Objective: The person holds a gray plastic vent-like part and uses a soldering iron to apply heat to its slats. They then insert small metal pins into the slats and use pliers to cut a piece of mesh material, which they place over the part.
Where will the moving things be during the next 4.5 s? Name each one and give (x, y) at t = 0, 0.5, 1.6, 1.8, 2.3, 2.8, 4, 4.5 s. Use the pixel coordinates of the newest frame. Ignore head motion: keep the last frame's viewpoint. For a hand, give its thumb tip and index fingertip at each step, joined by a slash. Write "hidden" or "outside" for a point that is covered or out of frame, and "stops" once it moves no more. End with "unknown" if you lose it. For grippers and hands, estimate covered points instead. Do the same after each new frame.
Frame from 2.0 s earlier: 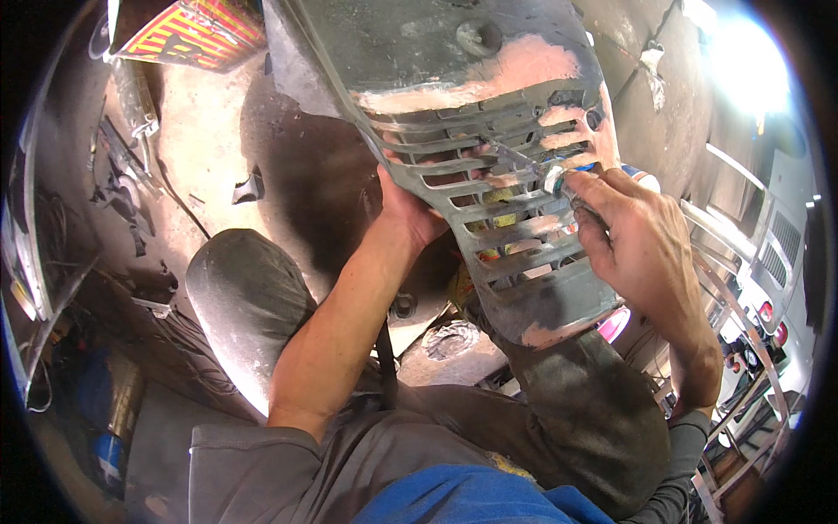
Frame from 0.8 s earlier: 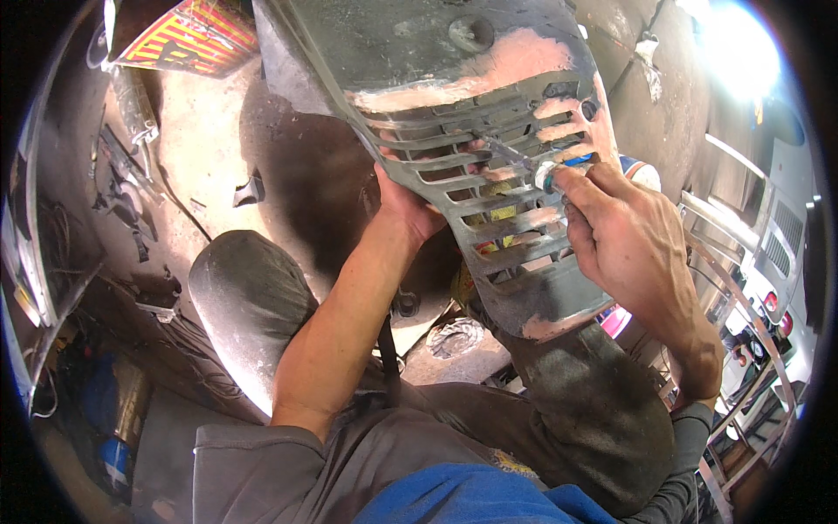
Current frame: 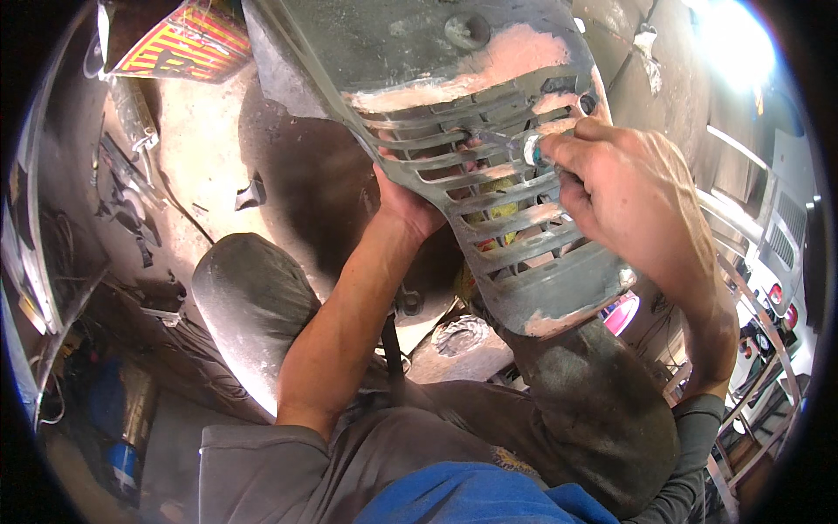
soldering iron: (530, 149) (537, 146) (638, 198) hidden hidden hidden hidden hidden
left hand: (377, 128)/(447, 118) (377, 127)/(449, 116) (305, 152)/(316, 151) (236, 137)/(247, 145) (216, 261)/(209, 225) (212, 155)/(206, 142) (232, 149)/(236, 146) (210, 161)/(209, 152)
right hand: (586, 179)/(563, 149) (597, 177)/(567, 145) (629, 205)/(642, 202) (606, 188)/(621, 186) (693, 228)/(696, 217) (627, 451)/(681, 412) (498, 385)/(506, 340) (493, 361)/(503, 313)

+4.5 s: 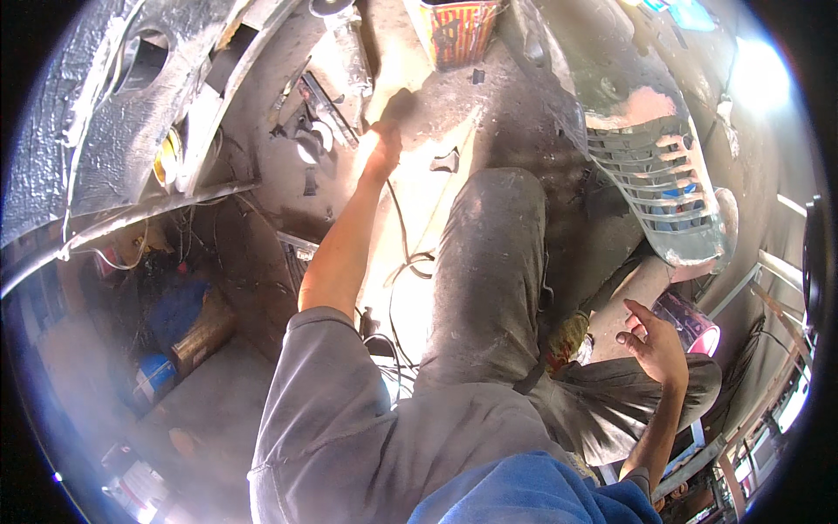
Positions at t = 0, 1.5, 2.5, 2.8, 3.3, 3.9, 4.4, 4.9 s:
small dark mesh piece: hidden hidden (606, 291) (659, 304) (646, 303) (626, 300) (705, 213) (621, 151)
left hand: (402, 134)/(401, 127) (431, 133)/(428, 127) (594, 291)/(605, 238) (642, 308)/(663, 279) (642, 308)/(643, 308) (617, 302)/(618, 295) (569, 212)/(567, 200) (626, 182)/(619, 163)
right hand: (618, 340)/(628, 301) (614, 332)/(623, 294) (616, 312)/(631, 305) (670, 308)/(669, 292) (661, 311)/(653, 295) (626, 317)/(641, 311) (709, 222)/(709, 213) (634, 160)/(628, 151)

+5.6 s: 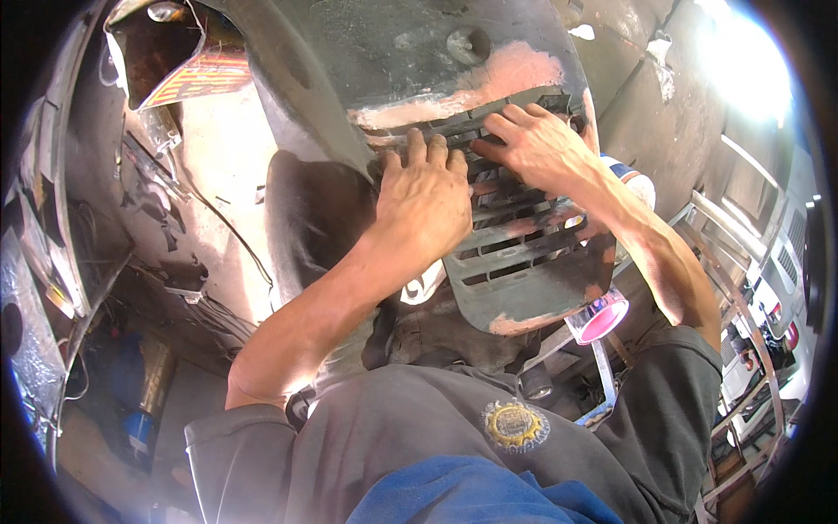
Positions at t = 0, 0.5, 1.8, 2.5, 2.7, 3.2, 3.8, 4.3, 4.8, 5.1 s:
soldering iron: hidden hidden (608, 168) (676, 226) (604, 197) (552, 189) (544, 186) (553, 179) (551, 185) (545, 183)
left hand: (459, 188)/(446, 153) (454, 191)/(454, 153) (410, 181)/(440, 147) (429, 185)/(455, 148) (431, 184)/(455, 149) (433, 186)/(454, 149) stops
right hand: (499, 159)/(488, 147) (506, 156)/(476, 144) (588, 191)/(590, 195) (664, 249)/(677, 223) (621, 230)/(626, 191) (576, 214)/(573, 185) (568, 209)/(565, 185) (581, 205)/(579, 175) (581, 209)/(571, 175) (573, 211)/(567, 189)

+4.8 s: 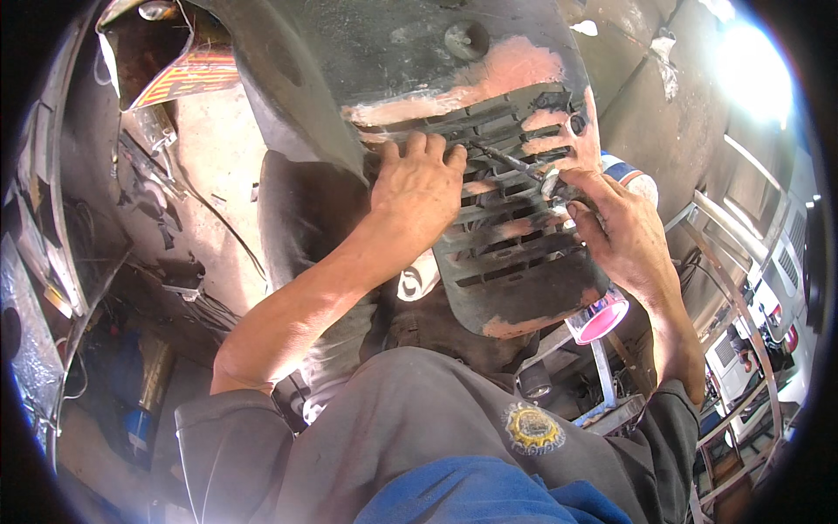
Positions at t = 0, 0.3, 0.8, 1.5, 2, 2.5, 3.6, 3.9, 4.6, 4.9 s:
soldering iron: (550, 185) (544, 182) (545, 178) (547, 168) (549, 164) (550, 160) (553, 155) (553, 151) stops
left hand: (433, 183)/(454, 145) (433, 183)/(452, 149) (421, 245)/(442, 219) (381, 148)/(436, 137) (378, 145)/(447, 134) (382, 145)/(443, 135) (381, 148)/(447, 136) (381, 144)/(449, 136) stops
right hand: (580, 210)/(571, 175) (573, 211)/(567, 189) (575, 203)/(565, 186) (581, 193)/(572, 168) (584, 188)/(576, 161) (585, 182)/(575, 155) (590, 174)/(574, 146) (588, 168)/(571, 138) (590, 161)/(570, 132) (589, 158)/(571, 133)

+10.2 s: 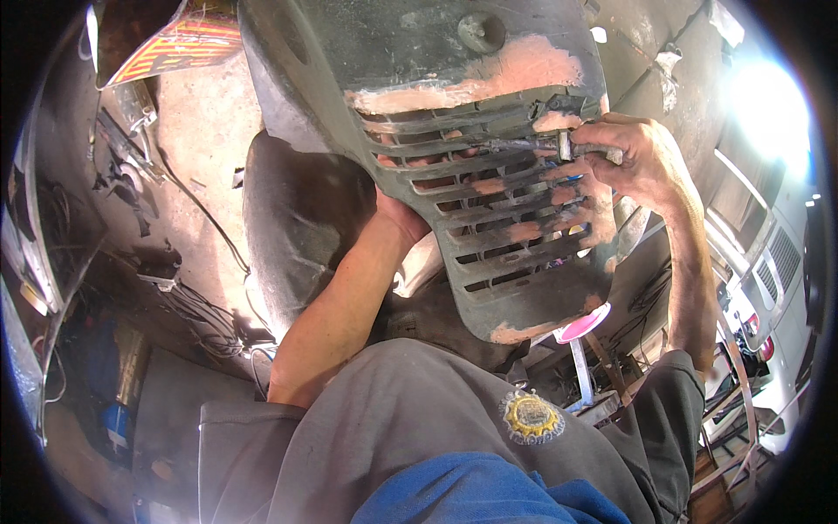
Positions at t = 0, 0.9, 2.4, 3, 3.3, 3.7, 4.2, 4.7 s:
soldering iron: (563, 145) (567, 151) (558, 146) (563, 154) (562, 166) (563, 173) (553, 166) (551, 155)
right hand: (602, 163)/(582, 136) (600, 167)/(584, 142) (589, 163)/(574, 134) (597, 172)/(584, 147) (594, 186)/(582, 160) (590, 198)/(583, 171) (585, 189)/(573, 160) (590, 180)/(576, 151)

